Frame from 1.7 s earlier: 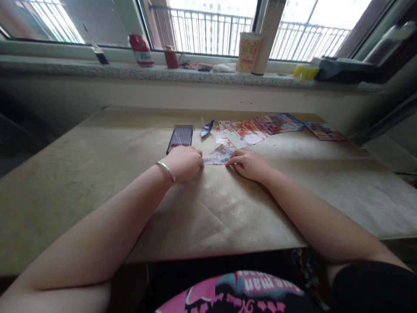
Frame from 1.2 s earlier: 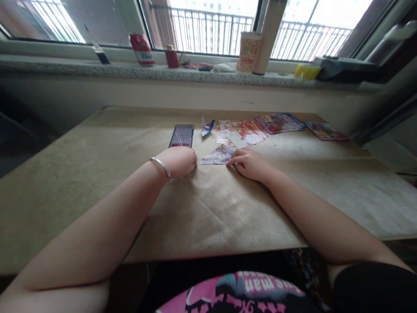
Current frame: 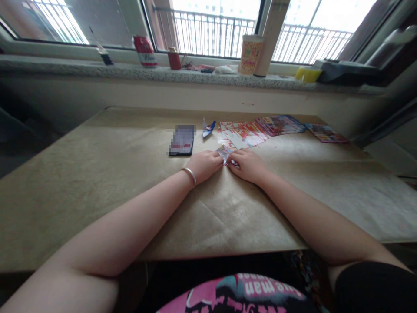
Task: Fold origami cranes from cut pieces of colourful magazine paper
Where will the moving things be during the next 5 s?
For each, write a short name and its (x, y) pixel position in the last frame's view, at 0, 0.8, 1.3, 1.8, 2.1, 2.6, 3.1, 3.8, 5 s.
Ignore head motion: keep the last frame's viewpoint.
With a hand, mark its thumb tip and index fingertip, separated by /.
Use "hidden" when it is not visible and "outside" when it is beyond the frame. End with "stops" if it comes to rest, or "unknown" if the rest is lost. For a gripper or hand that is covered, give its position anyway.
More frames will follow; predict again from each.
left hand: (223, 164)/(222, 163) (226, 161)/(223, 162) (221, 160)/(218, 161) (217, 158)/(214, 160) (218, 158)/(216, 160) (224, 163)/(221, 162) (225, 163)/(221, 164) (219, 161)/(217, 162) (217, 159)/(217, 159)
right hand: (229, 165)/(228, 164) (229, 162)/(228, 164) (238, 161)/(236, 161) (252, 156)/(250, 155) (242, 157)/(241, 153) (228, 163)/(229, 164) (233, 164)/(232, 166) (247, 161)/(244, 162) (247, 166)/(245, 168)

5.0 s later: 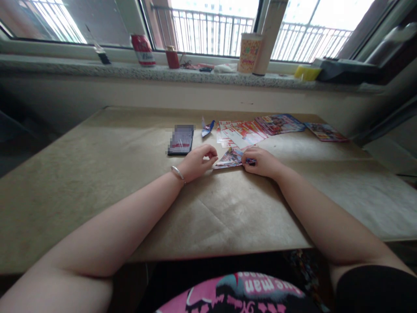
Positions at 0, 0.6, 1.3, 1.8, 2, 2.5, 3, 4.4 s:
folded colourful magazine paper: (231, 159) (223, 166) (228, 168) (227, 169) (228, 170) (224, 167) (223, 164) (227, 161)
left hand: (216, 158)/(215, 158) (220, 167)/(221, 153) (219, 164)/(222, 158) (222, 180)/(227, 161) (219, 181)/(229, 162) (222, 170)/(221, 158) (217, 165)/(219, 146) (221, 175)/(227, 165)
right hand: (246, 165)/(244, 167) (233, 168)/(232, 171) (230, 170)/(230, 157) (228, 181)/(228, 165) (231, 176)/(228, 162) (229, 179)/(228, 170) (233, 167)/(236, 169) (237, 167)/(224, 164)

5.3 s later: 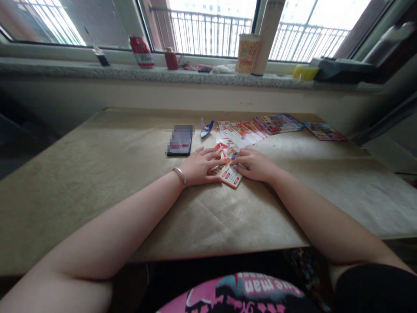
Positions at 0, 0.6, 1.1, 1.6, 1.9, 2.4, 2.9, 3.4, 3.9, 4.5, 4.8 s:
left hand: (222, 180)/(227, 163) (220, 166)/(219, 165) (217, 164)/(220, 153) (221, 168)/(224, 165) (222, 174)/(227, 163) (222, 173)/(228, 160) (222, 168)/(224, 151) (219, 160)/(219, 144) (222, 158)/(216, 163) (221, 154)/(216, 163) (220, 155)/(216, 163)
right hand: (236, 168)/(230, 167) (236, 167)/(235, 170) (234, 166)/(239, 170) (232, 164)/(231, 159) (234, 160)/(233, 159) (231, 161)/(229, 156) (230, 160)/(234, 143) (228, 161)/(229, 145) (227, 160)/(227, 156) (227, 158)/(226, 161) (228, 156)/(226, 158)

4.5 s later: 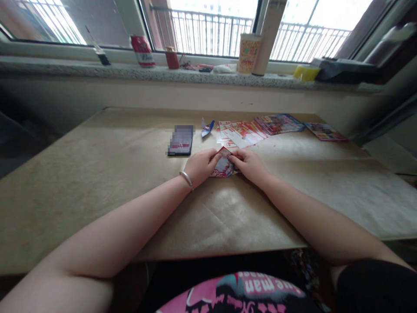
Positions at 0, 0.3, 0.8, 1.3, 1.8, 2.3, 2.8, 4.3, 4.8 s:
folded colourful magazine paper: (223, 163) (224, 163) (225, 165) (226, 153) (224, 153) (225, 161) (226, 166) (221, 175) (221, 170)
left hand: (222, 154)/(217, 163) (221, 155)/(216, 163) (223, 157)/(219, 163) (216, 152)/(218, 144) (215, 154)/(219, 154) (225, 172)/(228, 160) (221, 168)/(226, 158) (222, 163)/(224, 145) (221, 158)/(223, 154)
right hand: (228, 158)/(227, 161) (229, 156)/(227, 157) (229, 156)/(229, 160) (233, 161)/(232, 141) (237, 164)/(228, 153) (237, 171)/(226, 170) (238, 173)/(234, 175) (229, 161)/(231, 160) (227, 160)/(230, 161)

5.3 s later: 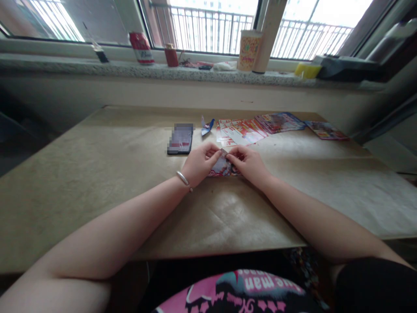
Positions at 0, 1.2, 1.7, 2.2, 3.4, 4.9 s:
folded colourful magazine paper: (223, 165) (225, 164) (226, 164) (225, 165) (230, 164) (229, 159)
left hand: (224, 153)/(221, 155) (222, 153)/(220, 156) (224, 154)/(222, 152) (224, 156)/(224, 154) (224, 162)/(226, 161) (221, 170)/(227, 168)
right hand: (227, 156)/(228, 159) (226, 157)/(223, 154) (228, 155)/(226, 154) (228, 155)/(226, 155) (224, 151)/(225, 152) (224, 148)/(224, 147)

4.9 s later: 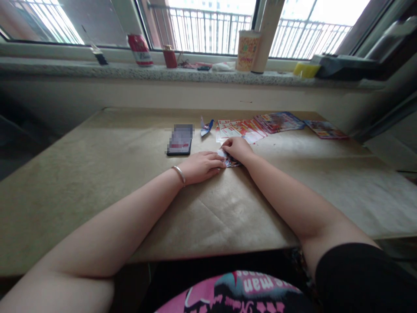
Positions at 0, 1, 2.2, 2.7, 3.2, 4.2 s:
right hand: (223, 148)/(223, 147) (234, 167)/(226, 169) (235, 163)/(230, 165) (251, 162)/(245, 165) (260, 161)/(254, 165) (237, 163)/(229, 163)

